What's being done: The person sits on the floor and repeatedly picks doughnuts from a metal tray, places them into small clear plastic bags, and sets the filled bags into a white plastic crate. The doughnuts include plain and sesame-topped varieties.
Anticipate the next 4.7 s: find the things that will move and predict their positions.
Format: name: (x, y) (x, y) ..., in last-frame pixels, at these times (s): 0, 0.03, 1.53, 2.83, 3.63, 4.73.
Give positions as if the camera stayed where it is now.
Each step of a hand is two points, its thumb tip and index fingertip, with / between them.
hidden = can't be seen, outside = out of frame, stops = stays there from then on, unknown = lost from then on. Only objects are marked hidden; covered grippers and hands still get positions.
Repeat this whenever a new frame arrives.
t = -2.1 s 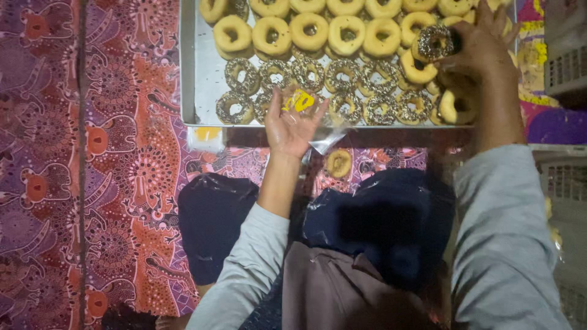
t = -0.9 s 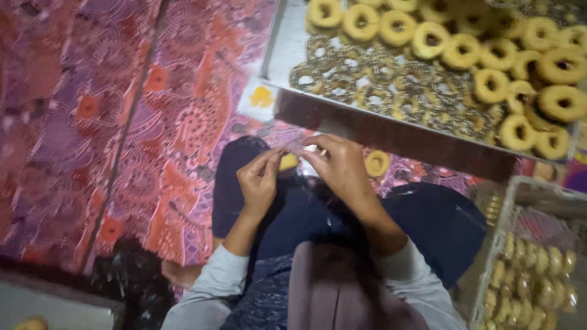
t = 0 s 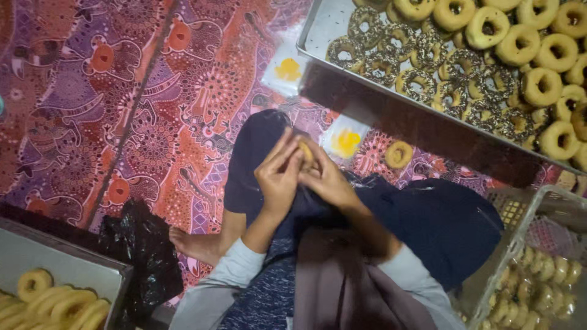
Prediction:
chocolate sprinkle doughnut: (305, 154) (302, 154) (397, 144) hidden hidden hidden
clear bag with yellow logo: (305, 158) (302, 159) (397, 144) hidden hidden hidden
chocolate sprinkle doughnut: outside outside outside outside (450, 124) (442, 139)
clear bag with yellow logo: hidden hidden (355, 138) (471, 107) (457, 97) (455, 127)
left hand: (290, 153)/(286, 137) (297, 157)/(290, 140) (369, 119)/(356, 108) (468, 101)/(464, 80) (432, 80)/(460, 78) (446, 120)/(470, 114)
right hand: (304, 165)/(302, 145) (302, 165)/(300, 145) (410, 138)/(411, 135) (459, 146)/(457, 133) (458, 147)/(502, 128) (446, 153)/(477, 130)

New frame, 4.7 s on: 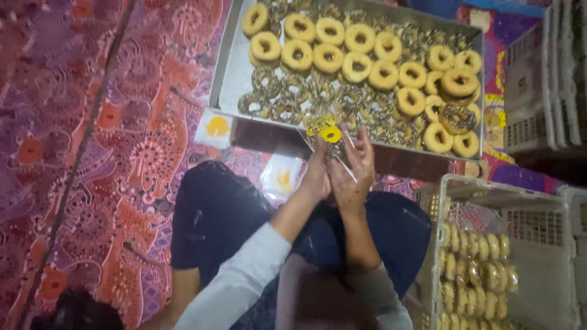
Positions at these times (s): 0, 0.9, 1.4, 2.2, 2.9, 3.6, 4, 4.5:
pre-bagged doughnut: hidden (318, 180) (318, 180) (318, 180) (342, 174) (343, 171) (342, 172) (363, 170)
chocolate sprinkle doughnut: hidden (326, 179) (326, 179) (326, 179) (344, 172) (345, 168) (344, 169) (365, 167)
clear bag with yellow logo: hidden (325, 180) (325, 180) (325, 180) (343, 172) (344, 168) (345, 170) (365, 167)
chocolate sprinkle doughnut: (338, 152) (210, 222) (226, 204) (219, 215) (367, 176) (347, 163) (346, 166) (373, 163)
clear bag with yellow logo: (332, 139) (193, 220) (214, 204) (217, 213) (367, 172) (350, 160) (352, 165) (379, 160)
left hand: (319, 136)/(345, 127) (207, 208)/(210, 201) (206, 204)/(202, 196) (206, 218)/(207, 227) (325, 163)/(323, 160) (342, 166)/(330, 159) (342, 163)/(335, 157) (357, 166)/(338, 149)
right hand: (333, 161)/(346, 137) (209, 212)/(199, 202) (234, 221)/(231, 201) (239, 211)/(243, 214) (374, 173)/(371, 172) (349, 172)/(350, 161) (373, 163)/(375, 155) (381, 173)/(392, 154)

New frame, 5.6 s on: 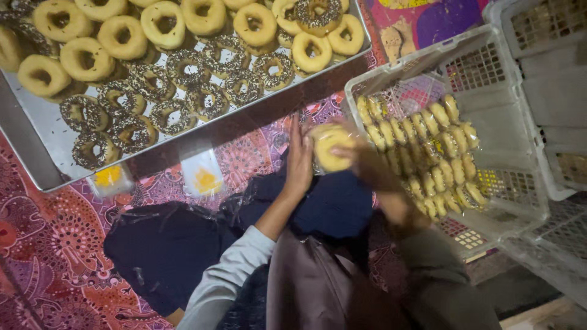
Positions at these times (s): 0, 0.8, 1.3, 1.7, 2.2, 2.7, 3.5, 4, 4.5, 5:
pre-bagged doughnut: (330, 151) (385, 101) (374, 115) stops
chocolate sprinkle doughnut: (332, 149) (392, 99) (383, 111) stops
clear bag with yellow logo: (332, 149) (392, 99) (383, 111) stops
chocolate sprinkle doughnut: (335, 148) (399, 96) (387, 111) stops
clear bag with yellow logo: (335, 148) (399, 96) (387, 111) stops
chocolate sprinkle doughnut: (317, 13) (317, 13) (317, 13) (317, 13) (317, 13) (305, 11) (169, 165) (142, 195) (182, 198) (152, 199)
clear bag with yellow logo: hidden hidden (198, 180) (170, 190) (174, 149) (169, 114) (140, 151) (122, 173) (148, 163) (131, 194)
left hand: (308, 137)/(293, 114) (139, 203)/(138, 204) (194, 181)/(192, 173) (168, 182)/(143, 171) (179, 169)/(137, 151) (130, 118)/(157, 104) (121, 151)/(128, 123) (89, 175)/(103, 146) (127, 162)/(120, 159) (182, 227)/(106, 214)
right hand: (329, 150)/(336, 113) (370, 106)/(394, 82) (240, 159)/(240, 142) (180, 177)/(175, 169) (201, 182)/(184, 159) (291, 28)/outside (178, 187)/(162, 154) (154, 204)/(140, 174) (196, 207)/(183, 181) (166, 205)/(148, 176)

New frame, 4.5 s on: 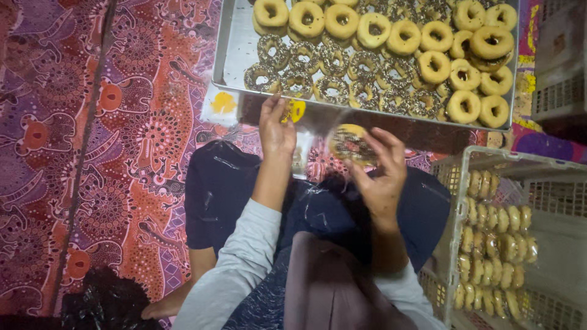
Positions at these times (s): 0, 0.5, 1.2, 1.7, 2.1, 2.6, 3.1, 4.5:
chocolate sprinkle doughnut: (352, 146) (320, 134) (235, 206) (243, 195) (236, 195) (240, 200) (262, 178) hidden
clear bag with yellow logo: (293, 112) (308, 121) (242, 197) (247, 191) (240, 194) (243, 200) (263, 179) hidden
left hand: (282, 101)/(277, 97) (327, 168)/(283, 124) (225, 189)/(229, 188) (227, 193)/(229, 186) (219, 189)/(221, 180) (219, 194)/(221, 193) (246, 186)/(247, 187) (307, 87)/(300, 80)
right hand: (347, 160)/(363, 134) (320, 145)/(326, 117) (238, 202)/(242, 201) (268, 152)/(267, 140) (242, 215)/(246, 179) (241, 177)/(231, 180) (273, 175)/(277, 170) (333, 121)/(327, 112)

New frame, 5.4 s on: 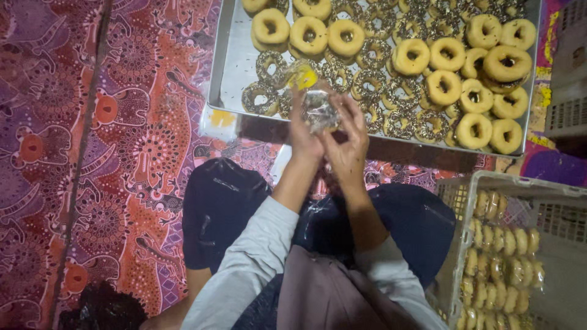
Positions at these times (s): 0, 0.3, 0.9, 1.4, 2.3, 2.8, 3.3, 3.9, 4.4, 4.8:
chocolate sprinkle doughnut: (321, 112) (322, 114) (250, 221) (240, 223) (247, 231) (269, 218) (352, 168) (355, 174) stops
clear bag with yellow logo: (308, 87) (318, 91) (253, 213) (246, 218) (249, 227) (270, 217) (352, 168) (355, 174) stops
clear bag with yellow logo: hidden hidden hidden hidden hidden hidden (298, 170) (298, 169) (309, 129) (271, 96)
left hand: (295, 95)/(308, 88) (319, 136)/(308, 128) (232, 204)/(236, 198) (227, 218)/(229, 209) (228, 231)/(228, 235) (253, 238)/(233, 224) (287, 150)/(288, 146) (298, 164)/(285, 144) (307, 147)/(274, 116) (246, 86)/(260, 83)
right hand: (314, 128)/(333, 99) (325, 128)/(337, 99) (258, 210)/(257, 205) (271, 175)/(266, 158) (256, 218)/(258, 222) (273, 223)/(273, 204) (350, 167)/(359, 164) (310, 163)/(309, 160) (310, 160)/(309, 141) (332, 52)/(348, 11)

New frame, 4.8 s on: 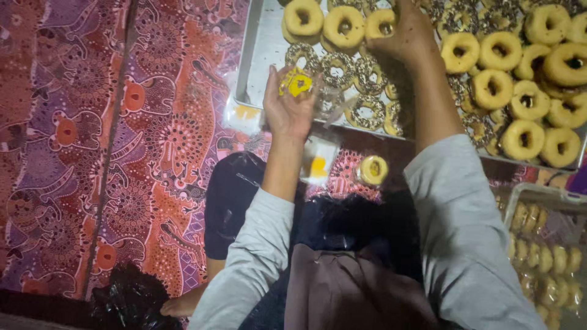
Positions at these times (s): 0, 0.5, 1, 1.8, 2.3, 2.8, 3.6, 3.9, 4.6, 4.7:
chocolate sprinkle doughnut: (369, 171) (369, 171) (369, 171) (369, 171) (369, 171) (369, 171) (377, 169) (389, 184) (540, 207) (545, 206)
clear bag with yellow logo: (369, 171) (369, 171) (369, 171) (369, 171) (369, 171) (369, 171) (377, 169) (389, 184) (540, 207) (545, 206)
chocolate sprinkle doughnut: (373, 170) (373, 170) (373, 170) (373, 170) (373, 170) (373, 170) (379, 167) (390, 182) (550, 208) (555, 206)
clear bag with yellow logo: (372, 170) (372, 170) (372, 170) (372, 170) (372, 170) (372, 170) (379, 167) (389, 182) (549, 208) (555, 206)
chocolate sprinkle doughnut: (382, 27) (319, 121) (298, 142) (226, 266) (238, 245) (242, 234) (390, 168) (413, 182) (567, 209) (572, 207)
clear bag with yellow logo: (297, 86) (301, 103) (303, 131) (243, 235) (253, 224) (251, 215) (385, 166) (396, 180) (562, 210) (567, 208)
left hand: (272, 74)/(286, 72) (262, 92)/(288, 72) (329, 178)/(326, 160) (242, 216)/(241, 206) (236, 223)/(227, 213) (236, 217)/(232, 224) (375, 152)/(358, 146) (387, 171)/(387, 168) (306, 145)/(303, 137) (308, 153)/(304, 146)
right hand: (369, 40)/outside (316, 139)/(340, 102) (320, 146)/(331, 116) (236, 241)/(223, 227) (263, 214)/(257, 201) (269, 207)/(271, 210) (385, 165)/(391, 161) (404, 182)/(406, 167) (550, 199)/outside (554, 197)/(579, 193)

